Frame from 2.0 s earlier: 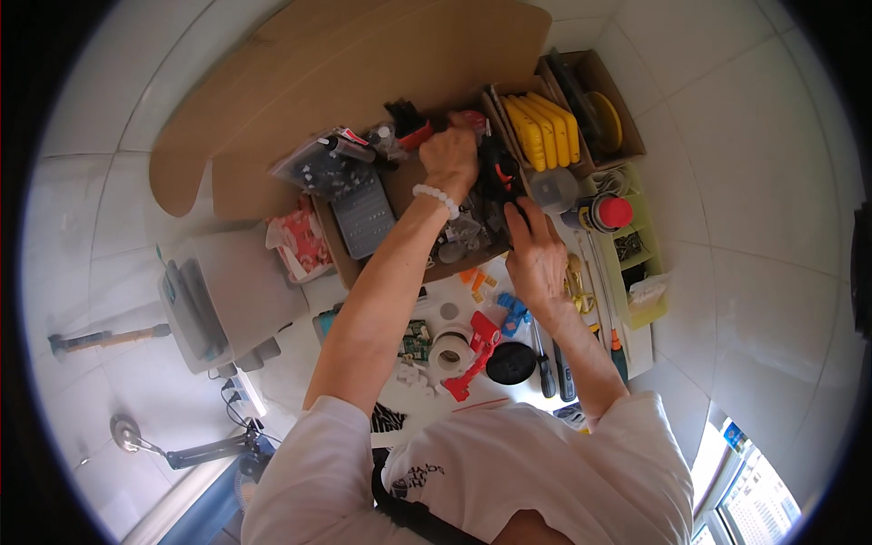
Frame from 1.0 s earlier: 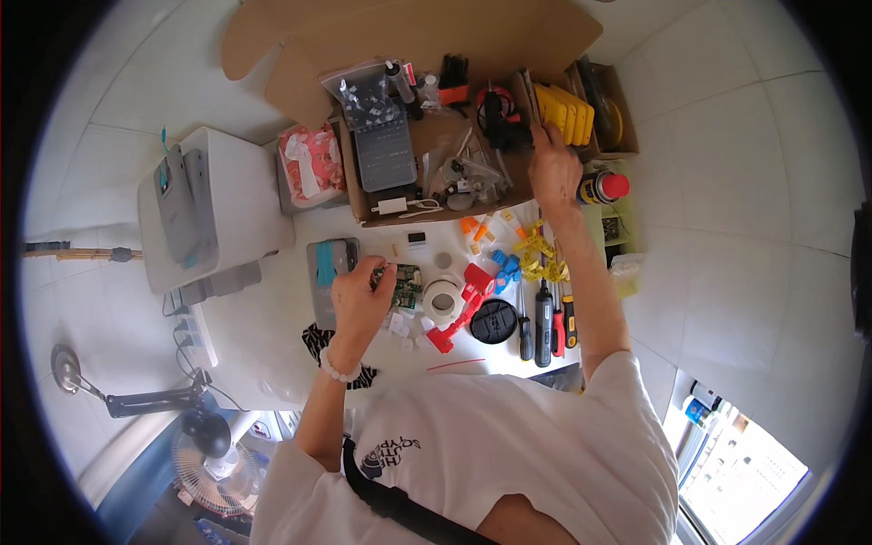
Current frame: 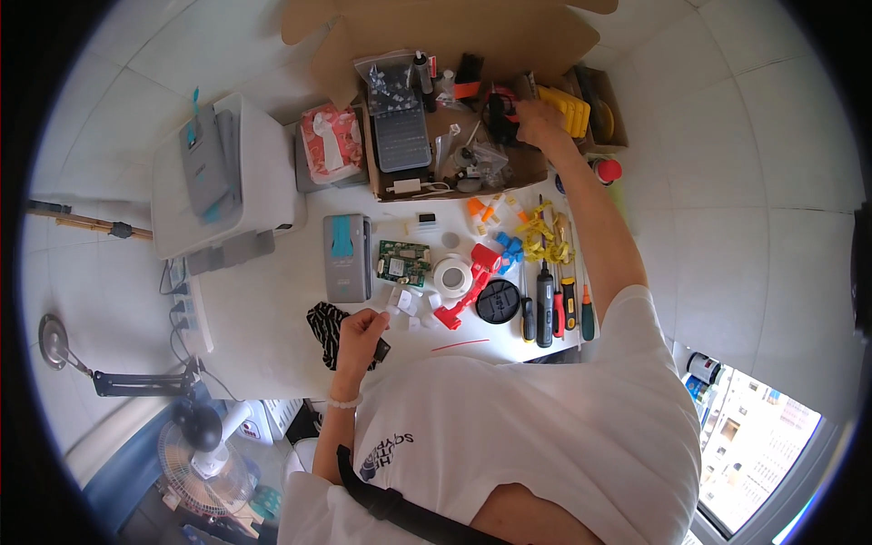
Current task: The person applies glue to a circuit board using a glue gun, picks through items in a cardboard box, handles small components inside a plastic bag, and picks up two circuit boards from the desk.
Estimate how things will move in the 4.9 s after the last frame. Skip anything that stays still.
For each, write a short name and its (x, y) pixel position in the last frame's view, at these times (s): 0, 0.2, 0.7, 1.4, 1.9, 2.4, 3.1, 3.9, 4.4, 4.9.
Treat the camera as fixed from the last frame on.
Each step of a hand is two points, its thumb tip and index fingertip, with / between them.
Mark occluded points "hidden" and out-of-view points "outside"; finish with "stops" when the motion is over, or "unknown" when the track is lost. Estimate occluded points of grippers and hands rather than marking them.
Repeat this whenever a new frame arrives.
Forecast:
black glue gun with orange trigger: (501, 120) (503, 118) (536, 89) (527, 82) (526, 82) (525, 81) (521, 80) (515, 84) (529, 82) (529, 79)
small dark green circuit board: (380, 350) (384, 352) (382, 344) (382, 339) (383, 339) (386, 337) (387, 334) (384, 332) stops
left hand: (385, 314)/(386, 331) (389, 318)/(389, 334) (387, 309)/(385, 323) (385, 307)/(383, 320) (387, 304)/(383, 317) (390, 304)/(386, 316) (391, 301)/(388, 312) (388, 298)/(385, 309) stops
right hand: (524, 127)/(522, 120) (525, 134)/(525, 125) (541, 119)/(553, 112) (519, 98)/(531, 103) (523, 109)/(533, 105) (519, 117)/(530, 112) (514, 119)/(523, 115) (500, 114)/(509, 111) (476, 75)/(481, 65) (476, 73)/(484, 68)

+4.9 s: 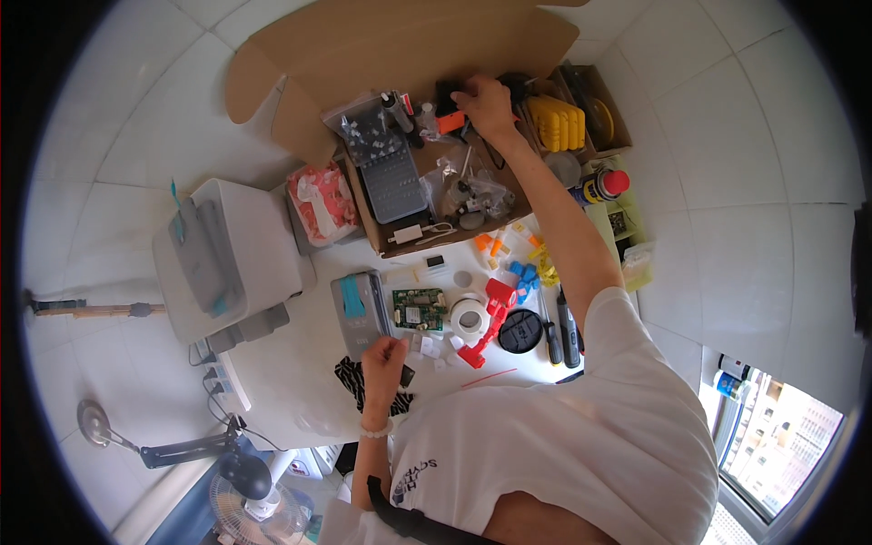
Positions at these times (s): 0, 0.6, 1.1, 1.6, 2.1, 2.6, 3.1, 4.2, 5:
black glue gun with orange trigger: (515, 90) (497, 105) stops
small dark green circuit board: (406, 376) (409, 377) (415, 380) (436, 370) (429, 375) (447, 424) (446, 479) (433, 490) (419, 443)
small clear bag of metal parts: (490, 198) (490, 198) (490, 198) (490, 198) (500, 193) (464, 375) (448, 477) (460, 496) (450, 424)
left hand: (404, 341)/(403, 353) (406, 343)/(407, 354) (413, 342)/(420, 355) (431, 338)/(439, 350) (423, 346)/(431, 355) (459, 394)/(461, 359) (458, 458)/(454, 433) (451, 469)/(445, 456) (440, 417)/(433, 383)
right hand: (457, 95)/(465, 88) (456, 135)/(454, 122) (532, 239)/(530, 229) (494, 202)/(504, 182) (520, 185)/(517, 185) (517, 321)/(500, 321) (495, 425)/(475, 417) (471, 472)/(462, 445) (477, 406)/(462, 410)

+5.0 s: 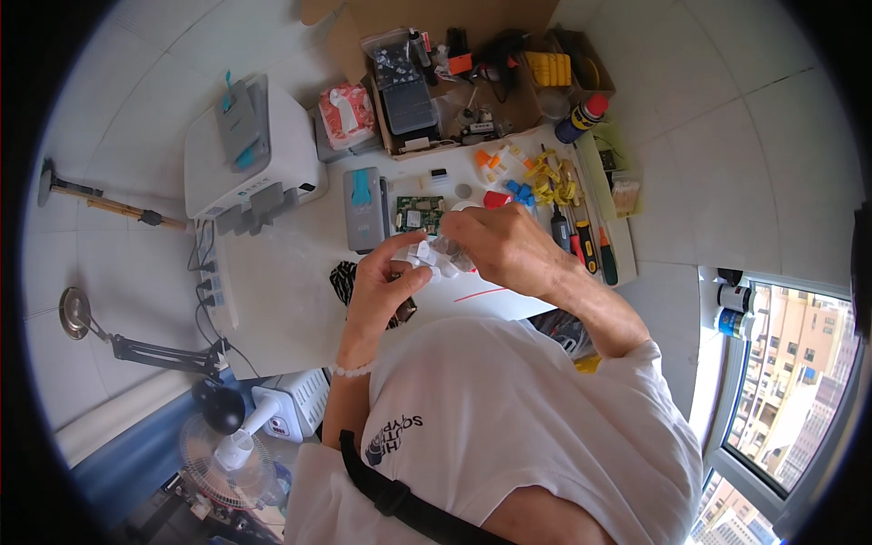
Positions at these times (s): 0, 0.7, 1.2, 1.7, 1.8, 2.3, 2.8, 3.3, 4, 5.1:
small dark green circuit board: (405, 309) (427, 297) (414, 270) (393, 252) (393, 251) (382, 245) (385, 244) (396, 240) (396, 245) (402, 242)
small clear bag of metal parts: (439, 253) (433, 236) (430, 226) (419, 101) (411, 88) (394, 84) (394, 83) (387, 80) stops
left hand: (429, 274)/(426, 242) (442, 260)/(442, 260) (417, 229)/(422, 224) (384, 213)/(398, 225) (381, 216)/(397, 229) (371, 216)/(384, 228) (376, 215)/(389, 225) (387, 209)/(399, 219) (389, 217)/(398, 226) (394, 214)/(405, 223)
right hand: (468, 243)/(452, 232) (460, 253)/(445, 241) (445, 231)/(435, 211) (433, 106)/(430, 103) (425, 89)/(423, 87) (400, 88)/(404, 85) (416, 86)/(420, 80) (433, 144)/(426, 137) (483, 128)/(477, 123) (457, 109)/(438, 96)

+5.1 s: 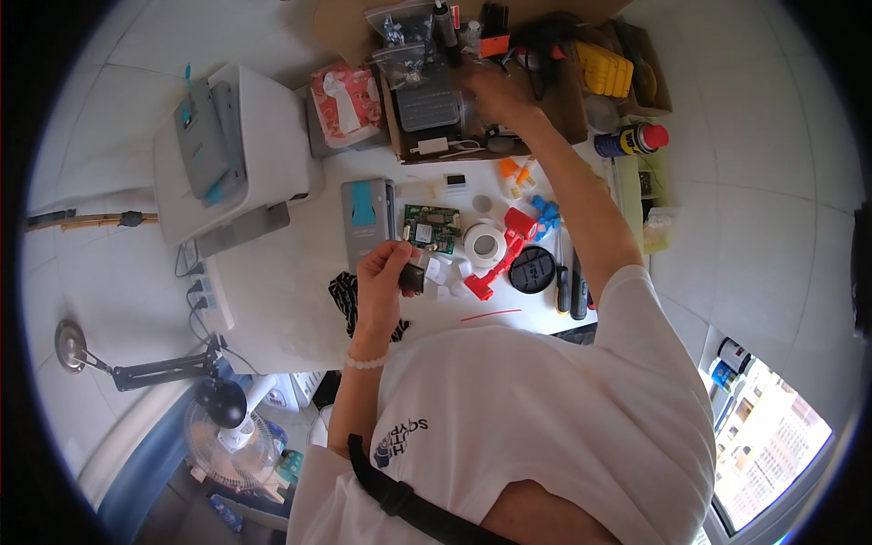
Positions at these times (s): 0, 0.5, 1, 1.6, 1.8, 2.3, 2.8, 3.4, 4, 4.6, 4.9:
small dark green circuit board: (411, 278) (410, 284) (398, 292) (429, 375) (447, 412) (458, 427) (458, 437) (449, 432) (442, 409) (434, 372) (433, 360)
clear zip bag with white stick and label: (477, 109) (496, 114) (470, 166) (500, 544) outside outside outside outside outside (484, 392) (487, 361)
left hand: (403, 245)/(415, 254) (401, 251)/(413, 258) (389, 252)/(405, 247) (451, 332)/(460, 314) (477, 379)/(489, 360) (487, 398)/(498, 386) (489, 416)/(490, 403) (479, 405)/(486, 396) (469, 380)/(477, 369) (459, 348)/(460, 341) (458, 333)/(460, 328)
right hand: (480, 98)/(458, 79) (498, 92)/(493, 92) (495, 83)/(488, 89) (590, 226)/(558, 233) (608, 297)/(573, 300) (610, 391)/(582, 379) (608, 405)/(582, 390) (630, 385)/(601, 378) (602, 342)/(580, 336) (515, 300)/(511, 295) (507, 282)/(511, 262)

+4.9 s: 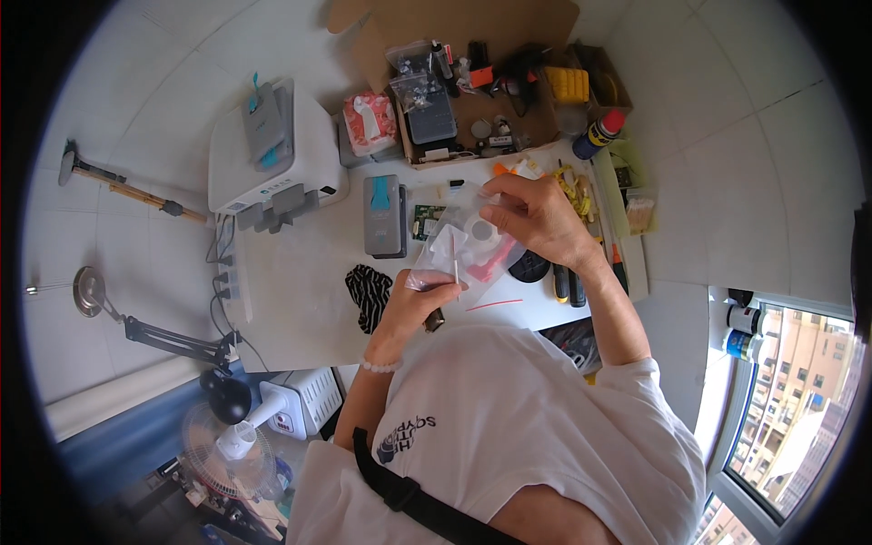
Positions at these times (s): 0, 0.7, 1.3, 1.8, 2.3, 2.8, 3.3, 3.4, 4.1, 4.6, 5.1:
small dark green circuit board: (433, 319) (438, 278) (411, 271) (407, 266) (410, 263) (399, 188) (413, 176) (418, 170) (423, 169) (417, 164) (391, 212)
clear zip bag with white stick and label: (466, 245) (446, 193) (444, 208) (433, 206) (448, 214) (432, 120) (419, 104) stops
left hand: (456, 290)/(460, 290) (449, 241)/(459, 244) (425, 235)/(429, 240) (421, 227)/(426, 237) (428, 223)/(422, 235) (402, 153)/(403, 155) (417, 144)/(414, 143) (421, 140)/(415, 136) (427, 138)/(416, 131) (419, 138)/(410, 131) (397, 174)/(406, 187)
right hand: (488, 213)/(491, 200) (474, 210)/(464, 199) (473, 217)/(468, 221) (465, 244)/(460, 237) (470, 217)/(466, 209) (461, 110)/(455, 107) (434, 88)/(432, 90) (433, 87)/(432, 89) (454, 117)/(455, 114) (452, 122)/(458, 116) (489, 146)/(485, 140)

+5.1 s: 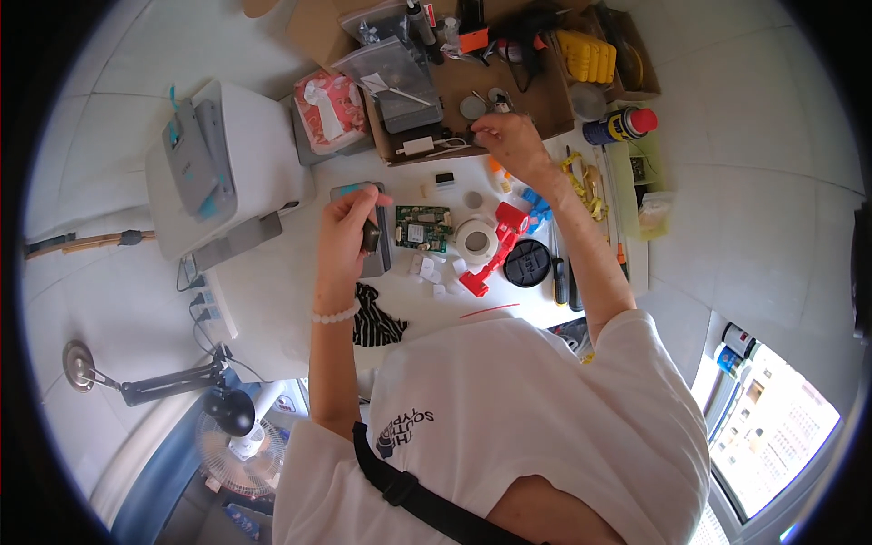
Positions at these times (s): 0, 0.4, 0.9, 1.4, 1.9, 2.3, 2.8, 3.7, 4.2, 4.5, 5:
small dark green circuit board: (369, 237) (393, 282) (405, 279) (402, 280) (433, 335) (459, 402) (468, 402) (433, 331) (427, 295) (425, 278) (429, 247)
gray round ribbed pad: (473, 106) (473, 106) (467, 105) (461, 104) (526, 234) (546, 291) (518, 333) (455, 279) (445, 248) (436, 230) (413, 218)
left hand: (371, 188)/(383, 201) (392, 237)/(404, 256) (406, 236)/(417, 252) (399, 235)/(415, 249) (431, 270)/(464, 273) (475, 343)/(505, 333) (491, 350)/(503, 320) (449, 287)/(449, 296) (441, 255)/(442, 266) (428, 238)/(433, 254) (407, 224)/(425, 232)
right hand: (485, 133)/(479, 124) (523, 108)/(515, 98) (472, 117)/(467, 108) (473, 112)/(461, 96) (578, 222)/(478, 195) (597, 277)/(498, 233) (515, 332)/(508, 277) (465, 281)/(457, 257) (475, 209)/(473, 194) (487, 136)/(495, 130) (484, 131)/(496, 121)

